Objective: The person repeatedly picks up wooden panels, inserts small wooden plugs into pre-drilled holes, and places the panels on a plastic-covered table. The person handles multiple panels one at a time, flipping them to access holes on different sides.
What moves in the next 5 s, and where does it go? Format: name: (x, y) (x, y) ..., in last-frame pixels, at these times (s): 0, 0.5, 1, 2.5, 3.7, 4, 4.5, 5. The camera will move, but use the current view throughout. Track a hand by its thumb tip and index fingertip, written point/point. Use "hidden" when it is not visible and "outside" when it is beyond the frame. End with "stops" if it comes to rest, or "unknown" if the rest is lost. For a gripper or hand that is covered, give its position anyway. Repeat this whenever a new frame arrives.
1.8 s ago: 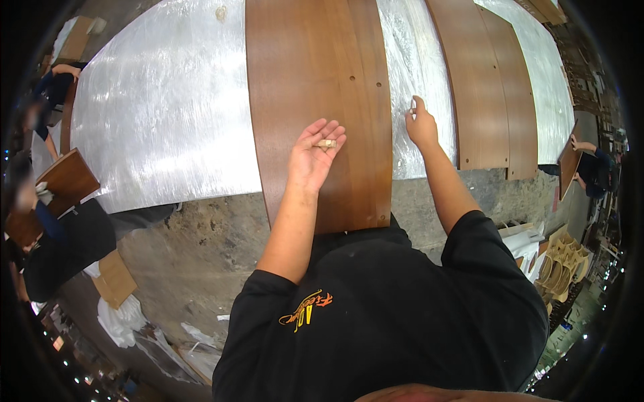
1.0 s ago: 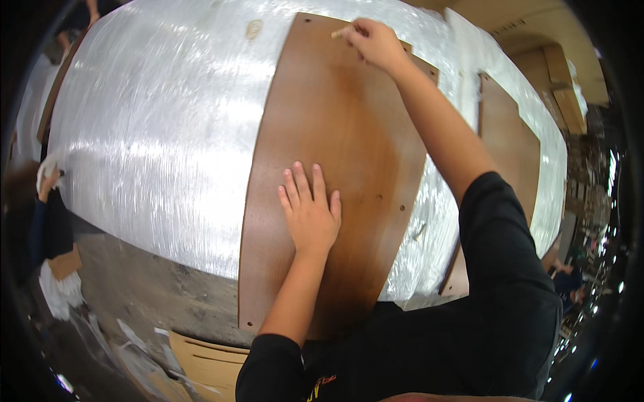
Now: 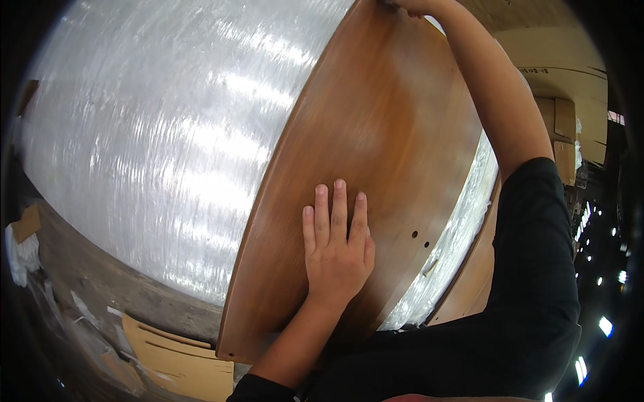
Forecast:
brown wooden panel with drilled holes: (347, 171) (347, 171) (347, 171) (347, 171) (318, 230) (361, 240) (391, 244) (382, 253)
thick pale wooden plug: (388, 4) (486, 96) hidden (422, 221) (268, 337) (226, 359) (234, 347) (301, 366)
left hand: (363, 232)/(359, 198) (354, 232)/(355, 199) (350, 232)/(347, 202) (183, 332)/(184, 315) (238, 343)/(231, 320) (247, 352)/(241, 330) (250, 356)/(245, 334) (247, 362)/(243, 339)
right hand: outside (493, 95)/(491, 94) (479, 70)/(479, 71) (431, 226)/(437, 220) (279, 344)/(270, 337) (233, 364)/(227, 358) (235, 354)/(245, 353) (305, 374)/(307, 372)

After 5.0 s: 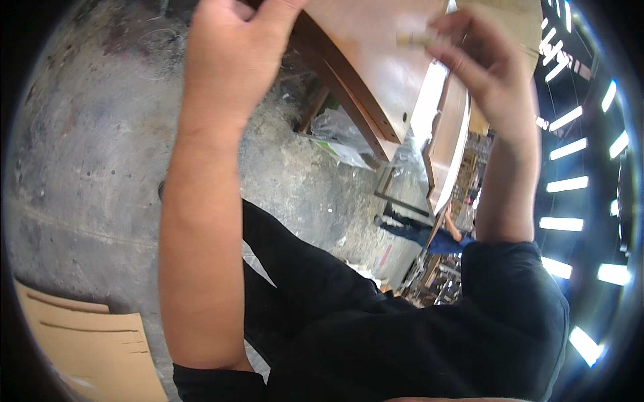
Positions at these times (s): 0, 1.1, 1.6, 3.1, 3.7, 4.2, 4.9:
brown wooden panel with drilled holes: (377, 55) (341, 20) outside hidden hidden hidden hidden
brown wooden panel with drilled holes: (370, 136) (370, 136) (370, 136) outside (297, 34) (299, 48) hidden
thick pale wooden plug: (413, 40) (437, 111) (392, 10) outside hidden hidden outside
left hand: outside (278, 2)/outside (88, 59)/(91, 69) outside/(151, 20) (58, 134)/(74, 155) (52, 150)/(73, 153) unknown
right hand: (433, 49)/(434, 42) (444, 114)/(438, 126) (403, 9)/(381, 13) outside outside outside outside

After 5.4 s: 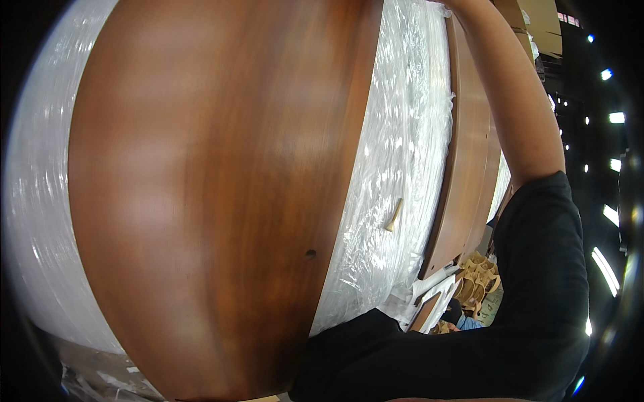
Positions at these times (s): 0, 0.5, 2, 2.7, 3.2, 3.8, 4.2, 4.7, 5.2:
brown wooden panel with drilled holes: hidden (220, 307) (220, 282) (241, 250) (268, 229) (273, 223) (257, 235) (262, 221) (212, 303)
thick pale wooden plug: (366, 57) (343, 188) hidden (167, 364) (174, 390) outside (290, 379) (288, 370) (322, 322)
right hand: outside (358, 186)/(353, 167) (357, 130)/(378, 125) (174, 382)/(161, 370) (175, 397)/(172, 394) outside (302, 380)/(295, 384) (284, 374)/(295, 368) (331, 327)/(325, 320)

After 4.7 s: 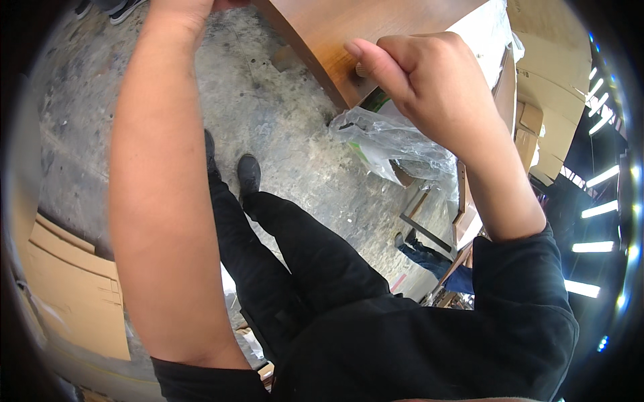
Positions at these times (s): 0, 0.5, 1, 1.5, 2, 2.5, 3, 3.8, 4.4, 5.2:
brown wooden panel with drilled holes: (362, 25) outside outside hidden hidden hidden hidden hidden hidden hidden
brown wooden panel with drilled holes: (481, 160) (481, 160) (481, 160) (481, 160) (480, 119) (495, 122) (475, 112) (482, 116) (475, 126) (464, 150)
brown wooden panel with drilled holes: hidden (489, 173) (489, 173) (489, 173) (489, 173) (489, 173) (489, 173) (489, 173) (489, 173) (467, 167)
thick pale wooden plug: (361, 69) (453, 40) outside (462, 47) hidden hidden hidden hidden hidden hidden
thin small dowel pin: hidden (513, 57) (502, 57) (492, 58) (483, 58) (502, 152) hidden hidden hidden hidden
left hand: outside (208, 4)/(203, 17) outside (410, 5)/(377, 40) (455, 44)/(443, 36) (467, 138)/(458, 130) (447, 125)/(436, 119) (431, 138)/(412, 137) (414, 162)/(399, 157) (432, 197)/(421, 191)
right hand: (358, 62)/(389, 64) (465, 42)/(443, 54) outside (465, 60)/(463, 65) (450, 207)/(437, 209) (473, 187)/(457, 184) (449, 203)/(444, 201) (449, 216)/(445, 217) (455, 222)/(445, 225) (429, 232)/(416, 232)

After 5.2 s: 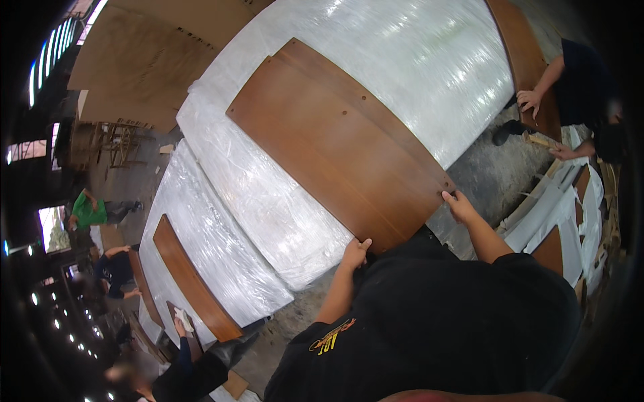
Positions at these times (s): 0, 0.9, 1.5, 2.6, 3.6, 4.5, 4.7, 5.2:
brown wooden panel with drilled holes: (337, 156) (349, 135) (305, 218) (247, 277) (235, 258) stops
brown wooden panel with drilled holes: (367, 113) (344, 126) (283, 223) (259, 267) (244, 247) stops
left hand: (370, 240)/(364, 247) (380, 230)/(378, 235) (341, 296)/(343, 297) (242, 296)/(244, 284) (245, 312)/(241, 309) (245, 299)/(242, 291) stops
right hand: (441, 195)/(446, 194) (435, 171)/(440, 186) (382, 247)/(392, 254) (283, 345)/(302, 330) (197, 231)/(214, 224) (182, 190)/(181, 185) (178, 192)/(178, 186) (180, 192)/(181, 192)

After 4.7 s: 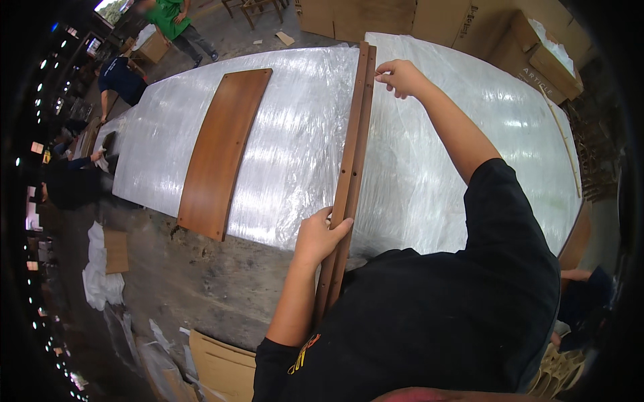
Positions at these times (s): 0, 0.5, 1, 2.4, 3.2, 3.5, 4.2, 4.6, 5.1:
thin small dowel pin: (378, 76) (371, 83) hidden hidden hidden hidden (365, 75) hidden hidden
right hand: (381, 77)/(384, 74) (379, 79)/(375, 79) (368, 76)/(379, 72) (371, 74)/(382, 72) (366, 78)/(376, 73) (374, 75)/(376, 71) (372, 68)/(368, 66) (359, 69)/(371, 67) (362, 76)/(374, 69)

